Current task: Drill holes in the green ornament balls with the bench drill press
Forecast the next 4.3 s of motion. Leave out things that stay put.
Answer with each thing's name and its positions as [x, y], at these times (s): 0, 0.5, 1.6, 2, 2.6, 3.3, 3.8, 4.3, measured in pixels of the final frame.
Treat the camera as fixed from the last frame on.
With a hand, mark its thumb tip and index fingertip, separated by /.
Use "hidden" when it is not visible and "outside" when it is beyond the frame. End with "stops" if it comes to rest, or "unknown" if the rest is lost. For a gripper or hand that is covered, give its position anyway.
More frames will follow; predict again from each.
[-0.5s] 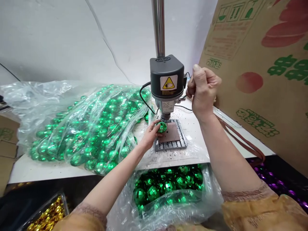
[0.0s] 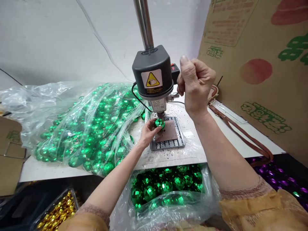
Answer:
green faceted ornament ball: [159, 124] [163, 127] [164, 128] [164, 127] [164, 128] [159, 139] hidden hidden
left hand: [162, 126]/[157, 119] [166, 132]/[161, 122] [168, 131]/[162, 123] [168, 131]/[163, 123] [169, 132]/[163, 123] [165, 143]/[159, 136] [147, 149]/[152, 147] [149, 118]/[148, 113]
right hand: [188, 50]/[185, 84] [185, 52]/[185, 83] [187, 89]/[190, 110] [187, 97]/[194, 114] [185, 102]/[195, 117] [185, 64]/[186, 86] [187, 68]/[188, 93] [186, 72]/[189, 95]

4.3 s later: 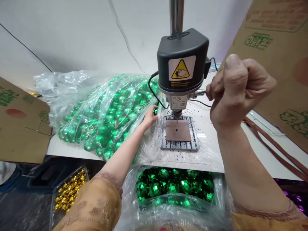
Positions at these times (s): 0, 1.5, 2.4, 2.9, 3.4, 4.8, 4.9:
drill press feed lever: [205, 92] [211, 91] [207, 94] [207, 97] [206, 99] [207, 93] [207, 93]
green faceted ornament ball: [155, 111] [175, 126] [178, 126] [178, 126] [178, 126] hidden hidden
left hand: [161, 114]/[160, 108] [179, 131]/[175, 119] [182, 131]/[176, 121] [182, 131]/[176, 121] [183, 131]/[176, 121] [149, 117]/[152, 114] [148, 115]/[152, 112]
right hand: [233, 59]/[227, 92] [233, 60]/[220, 96] [228, 84]/[221, 111] [219, 98]/[219, 119] [213, 108]/[222, 125] [230, 66]/[223, 98] [231, 65]/[223, 98]

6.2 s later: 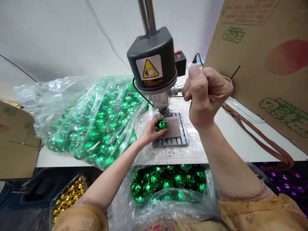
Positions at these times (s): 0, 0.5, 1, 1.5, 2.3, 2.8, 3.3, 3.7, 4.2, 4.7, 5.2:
green faceted ornament ball: [162, 125] [167, 124] [167, 124] [167, 124] [165, 136] hidden hidden hidden hidden hidden hidden
green faceted ornament ball: hidden hidden hidden hidden hidden hidden hidden [138, 118] [155, 123] [153, 128] [162, 121]
left hand: [166, 129]/[164, 119] [171, 129]/[167, 118] [171, 129]/[166, 118] [171, 129]/[166, 118] [173, 143]/[166, 133] [150, 142]/[155, 139] [135, 115]/[137, 114] [140, 121]/[142, 116] [160, 126]/[156, 115] [155, 126]/[148, 122] [163, 124]/[159, 116]
right hand: [192, 68]/[193, 99] [191, 58]/[192, 92] [193, 82]/[194, 108] [191, 94]/[197, 113] [190, 51]/[195, 83] [187, 58]/[194, 88] [192, 57]/[192, 91] [193, 58]/[191, 92] [192, 59]/[190, 93] [191, 61]/[189, 95] [191, 62]/[190, 94]

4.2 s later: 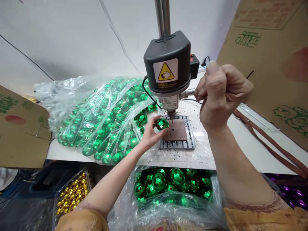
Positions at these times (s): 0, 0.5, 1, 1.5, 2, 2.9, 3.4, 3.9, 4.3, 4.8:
green faceted ornament ball: [162, 124] [160, 129] [169, 123] [170, 123] [172, 124] [173, 127] [173, 126] [173, 126] [171, 129] [171, 181]
left hand: [167, 128]/[163, 116] [161, 127]/[154, 123] [170, 125]/[166, 117] [170, 125]/[165, 115] [175, 129]/[170, 118] [177, 132]/[172, 121] [177, 131]/[171, 121] [178, 132]/[172, 121] [176, 135]/[169, 126] [176, 189]/[172, 170]
right hand: [211, 62]/[205, 96] [210, 65]/[203, 98] [211, 66]/[204, 98] [211, 66]/[202, 95] [211, 66]/[207, 97] [209, 86]/[207, 111] [206, 98]/[209, 117] [200, 107]/[210, 123] [211, 59]/[211, 93] [212, 63]/[213, 95]

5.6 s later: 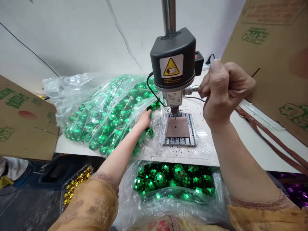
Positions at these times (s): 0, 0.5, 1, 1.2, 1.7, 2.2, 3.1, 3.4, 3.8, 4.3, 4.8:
drill press feed lever: [198, 89] [200, 88] [202, 87] [204, 86] [204, 86] [204, 86] [201, 90] [200, 91] [200, 93] [201, 88] [201, 93]
green faceted ornament ball: [150, 115] [166, 120] [172, 124] [171, 122] [176, 121] [178, 122] [177, 123] [177, 122] [177, 123] [176, 123] [173, 170]
left hand: [152, 117]/[153, 113] [163, 117]/[163, 113] [168, 122]/[168, 118] [173, 123]/[169, 115] [178, 126]/[172, 116] [179, 128]/[174, 118] [180, 128]/[174, 118] [180, 128]/[174, 118] [180, 128]/[174, 118] [179, 128]/[172, 119] [176, 179]/[174, 164]
right hand: [213, 61]/[209, 93] [215, 61]/[209, 94] [216, 65]/[211, 97] [218, 65]/[211, 97] [220, 65]/[212, 97] [218, 53]/[210, 90] [209, 90]/[212, 111] [208, 94]/[214, 113] [203, 99]/[211, 115] [216, 61]/[210, 94] [218, 63]/[215, 92]

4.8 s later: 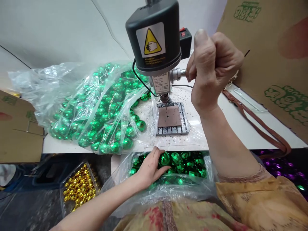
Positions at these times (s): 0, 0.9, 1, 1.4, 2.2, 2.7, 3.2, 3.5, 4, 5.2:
drill press feed lever: [186, 73] [187, 68] [187, 67] [187, 68] [190, 65] [190, 65] [188, 63] [187, 64] [187, 69] [186, 76]
green faceted ornament ball: [141, 126] [146, 126] [145, 127] [157, 117] [155, 109] [165, 110] [165, 111] stops
left hand: [169, 166]/[167, 153] [148, 128]/[150, 122] [147, 125]/[150, 121] [156, 115]/[154, 109] [158, 111]/[153, 105] [168, 115]/[162, 106] [170, 116]/[164, 107] [173, 117]/[167, 107] stops
right hand: [201, 29]/[201, 73] [199, 35]/[195, 78] [199, 38]/[195, 79] [201, 37]/[196, 80] [200, 43]/[198, 81] [201, 42]/[198, 81] outside/[197, 55] outside/[199, 53] [199, 47]/[196, 86] [191, 84]/[200, 103]

